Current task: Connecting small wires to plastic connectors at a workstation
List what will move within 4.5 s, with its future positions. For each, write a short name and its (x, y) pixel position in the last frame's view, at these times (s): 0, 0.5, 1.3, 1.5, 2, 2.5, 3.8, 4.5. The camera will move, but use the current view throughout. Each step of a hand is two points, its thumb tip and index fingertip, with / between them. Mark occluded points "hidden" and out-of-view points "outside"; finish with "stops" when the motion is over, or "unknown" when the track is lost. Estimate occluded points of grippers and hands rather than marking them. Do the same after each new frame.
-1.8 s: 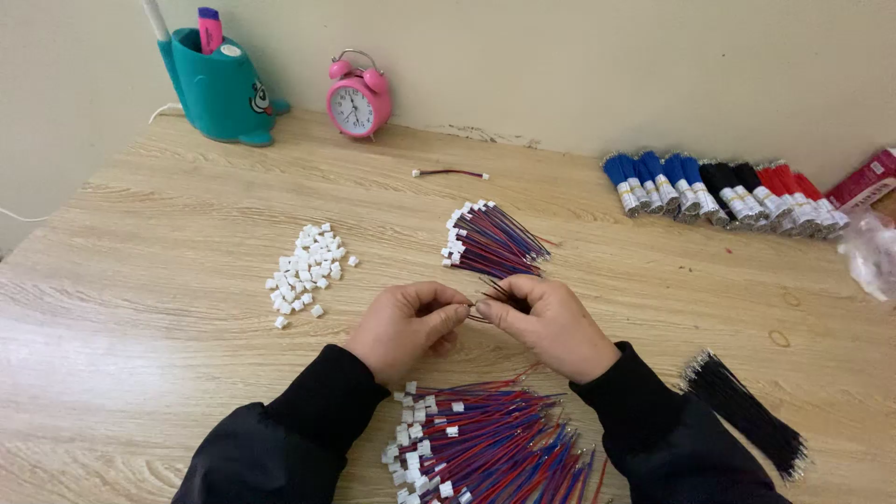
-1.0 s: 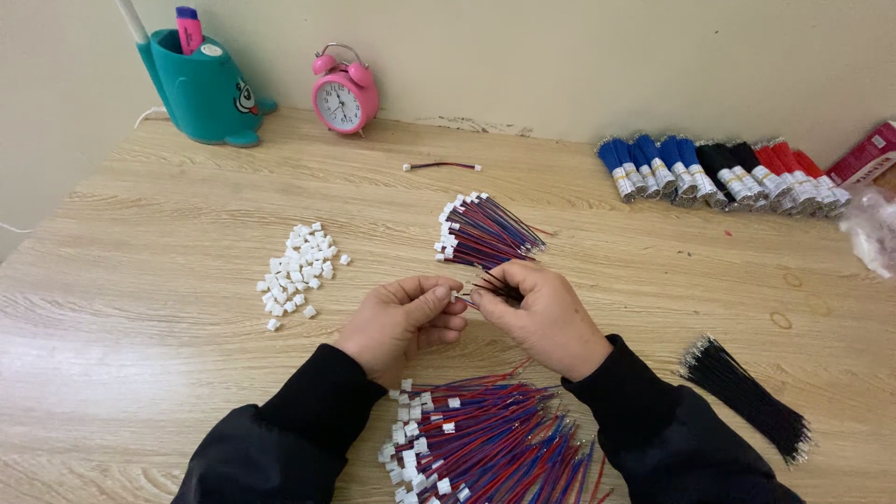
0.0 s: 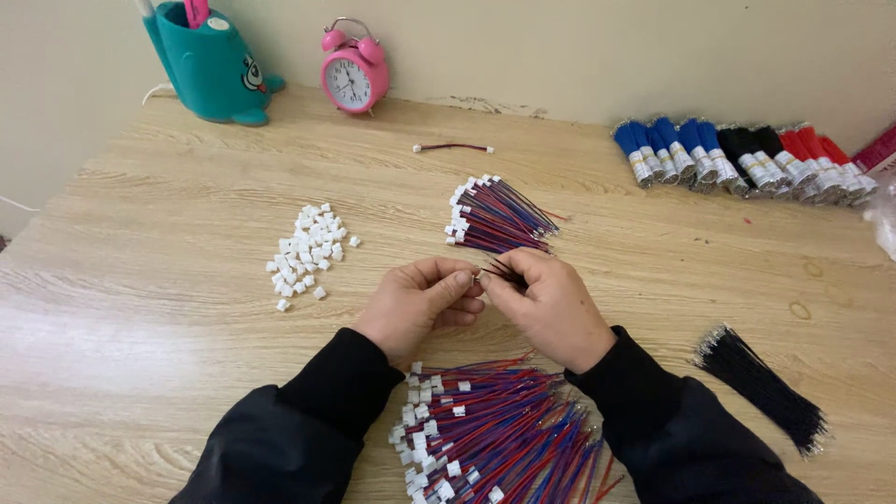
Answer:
small bunch of black wires: (508, 274) (479, 326) (502, 273) (505, 266) (515, 271) (514, 270) (490, 330) (500, 294)
red and blue wires with white connector: (480, 281) (503, 272) hidden hidden hidden hidden hidden hidden
red and blue wires with white connector: hidden hidden (486, 303) (491, 298) (491, 298) (492, 295) (509, 275) (495, 269)
left hand: (469, 275)/(477, 272) (461, 266)/(461, 241) (464, 273)/(473, 276) (463, 278)/(473, 267) (464, 272)/(469, 264) (458, 266)/(472, 264) (466, 265)/(462, 249) (480, 299)/(484, 290)
right hand: (487, 282)/(485, 279) (468, 340)/(463, 334) (495, 285)/(493, 286) (500, 269)/(492, 278) (489, 275)/(484, 273) (485, 282)/(485, 278) (477, 364)/(508, 348) (492, 305)/(488, 303)

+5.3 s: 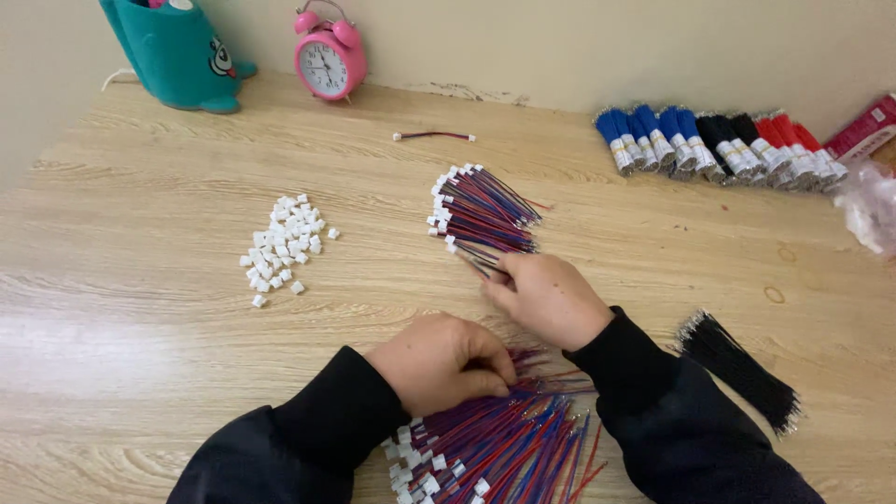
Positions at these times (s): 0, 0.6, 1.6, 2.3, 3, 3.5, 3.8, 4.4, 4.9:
small bunch of black wires: (487, 266) (509, 236) (491, 257) (498, 261) (490, 264) (488, 260) (481, 258) (493, 367) (496, 344)
red and blue wires with white connector: (526, 382) (503, 325) (480, 288) (461, 272) (467, 268) (464, 269) (479, 273) (486, 287) (492, 289)
red and blue wires with white connector: hidden (524, 385) (524, 385) (524, 385) (524, 385) (524, 385) (524, 385) (482, 389) (483, 366)
left hand: (503, 391)/(509, 387) (466, 298)/(472, 287) (450, 265)/(454, 260) (439, 260)/(452, 257) (448, 263)/(454, 259) (452, 263)/(459, 258) (447, 255)/(452, 252) (460, 289)/(468, 261) (471, 301)/(493, 285)
right hand: (484, 286)/(507, 291) (499, 244)/(501, 235) (471, 264)/(464, 271) (474, 270)/(471, 271) (467, 272)/(468, 274) (467, 269)/(468, 271) (489, 248)/(478, 253) (483, 398)/(482, 376) (480, 373)/(480, 360)

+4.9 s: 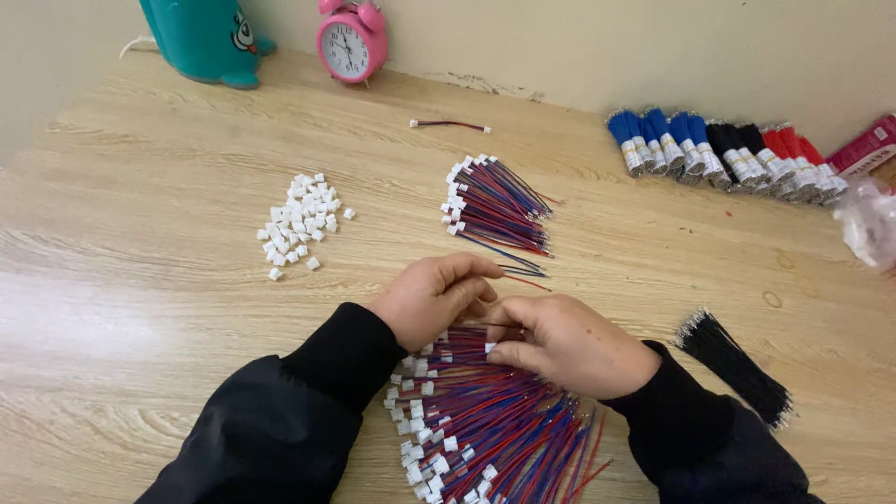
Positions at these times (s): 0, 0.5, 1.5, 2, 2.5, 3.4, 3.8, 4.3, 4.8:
small bunch of black wires: (507, 328) (519, 316) (486, 254) (494, 237) (497, 241) (517, 248) (513, 250) (506, 252) (501, 266)
red and blue wires with white connector: (494, 347) (503, 343) (511, 316) (510, 284) (507, 282) (487, 256) (489, 256) (490, 257) (480, 240)
left hand: (482, 286)/(504, 272) (486, 291)/(510, 280) (473, 287)/(465, 289) (462, 260)/(465, 258) (465, 257)/(469, 256) (457, 259)/(464, 251) (457, 260)/(463, 251) (461, 261)/(465, 251) (456, 241)/(460, 227)
right hand: (490, 354)/(490, 342) (497, 356)/(493, 339) (482, 263)/(473, 263) (493, 245)/(484, 240) (490, 255)/(482, 252) (487, 257)/(485, 255) (488, 259)/(486, 257) (482, 260)/(482, 259) (495, 277)/(478, 277)

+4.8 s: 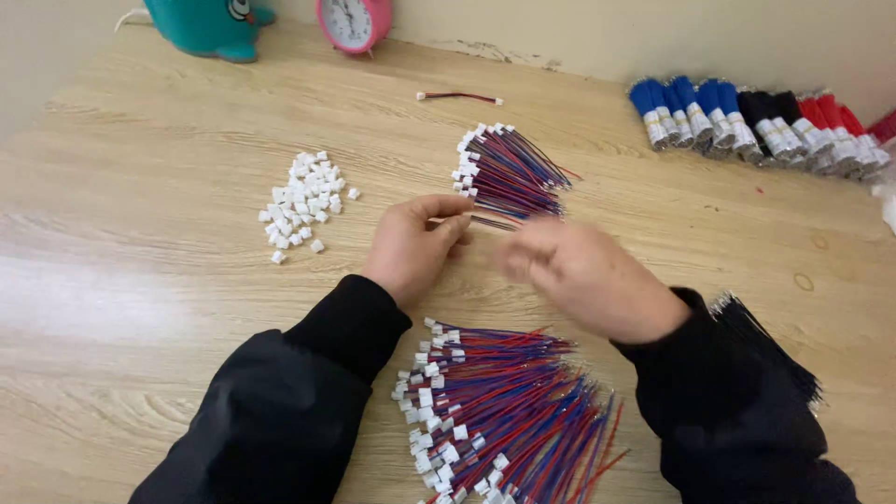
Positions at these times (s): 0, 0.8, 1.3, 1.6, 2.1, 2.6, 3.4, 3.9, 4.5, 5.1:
small bunch of black wires: (515, 249) (508, 271) hidden hidden hidden hidden hidden hidden hidden hidden
red and blue wires with white connector: hidden (489, 296) (504, 300) (497, 257) (486, 249) stops
left hand: (467, 222)/(472, 207) (477, 269)/(484, 264) (472, 256)/(472, 257) (472, 251)/(477, 237) (463, 245)/(473, 231) stops
right hand: (509, 261)/(490, 260) (507, 302)/(512, 306) (504, 247)/(500, 265) (499, 242)/(491, 244) (500, 242)/(493, 241) (498, 245)/(499, 249) (490, 247)/(492, 248) (502, 235)/(500, 238) stops

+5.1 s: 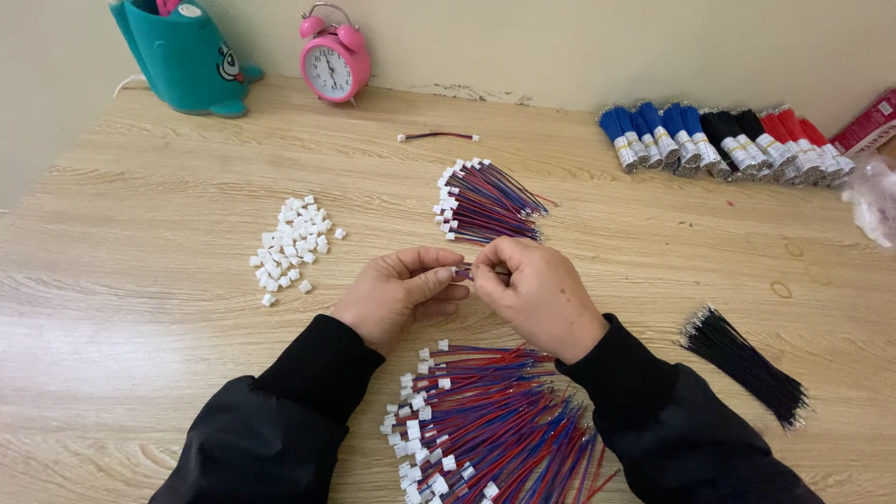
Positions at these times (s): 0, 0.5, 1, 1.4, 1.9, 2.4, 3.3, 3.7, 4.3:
small bunch of black wires: hidden hidden hidden hidden hidden (737, 321) outside (624, 304) (514, 266)
red and blue wires with white connector: (469, 274) (470, 279) (458, 258) (503, 267) stops
left hand: (450, 273)/(459, 260) (456, 275)/(463, 263) (407, 253)/(410, 247) (491, 283)/(503, 256) (762, 458)/(745, 357) (763, 470)/(739, 367) (779, 445)/(752, 347) (634, 249)/(609, 198) (433, 338)/(441, 321)
right hand: (474, 269)/(478, 272) (470, 272)/(473, 276) (533, 284)/(532, 269) (725, 355)/(737, 346) (730, 354)/(733, 349) (754, 342)/(763, 351) outside/(866, 258) (624, 312)/(611, 327) (497, 276)/(494, 282)

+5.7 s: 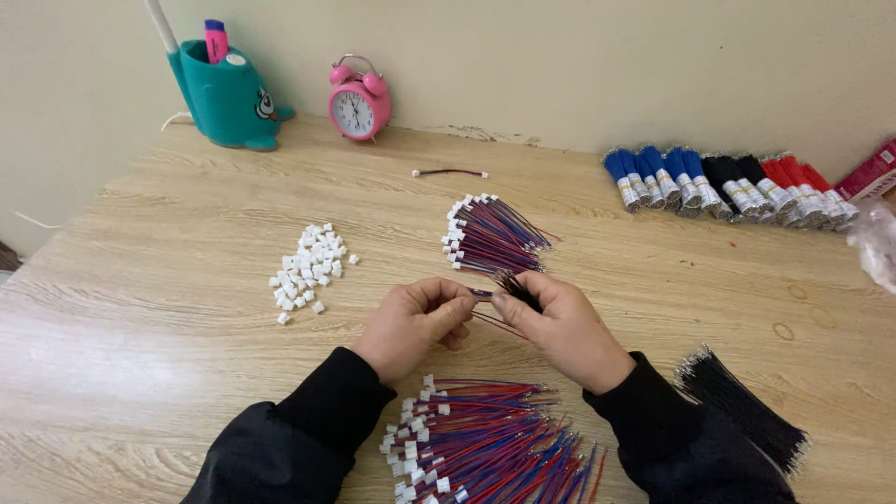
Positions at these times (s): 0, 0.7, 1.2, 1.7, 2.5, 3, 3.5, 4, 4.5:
small bunch of black wires: (519, 291) (520, 295) (507, 301) (508, 305) (508, 305) (502, 308) (551, 258) (502, 298) (514, 300)
red and blue wires with white connector: (493, 316) (483, 307) (481, 305) (482, 308) (483, 309) (482, 310) (495, 298) (483, 295) (470, 292)
left hand: (469, 304)/(470, 304) (463, 302)/(467, 290) (462, 306)/(469, 290) (463, 307)/(470, 287) (466, 309)/(471, 288) (471, 312)/(476, 291) (449, 293)/(452, 280) (488, 302)/(487, 298) (472, 329)/(475, 313)
right hand: (495, 295)/(486, 295) (496, 309)/(499, 302) (495, 306)/(499, 305) (494, 313)/(493, 305) (491, 313)/(495, 311) (484, 312)/(486, 308) (543, 258)/(536, 270) (487, 296)/(479, 303) (486, 302)/(485, 308)

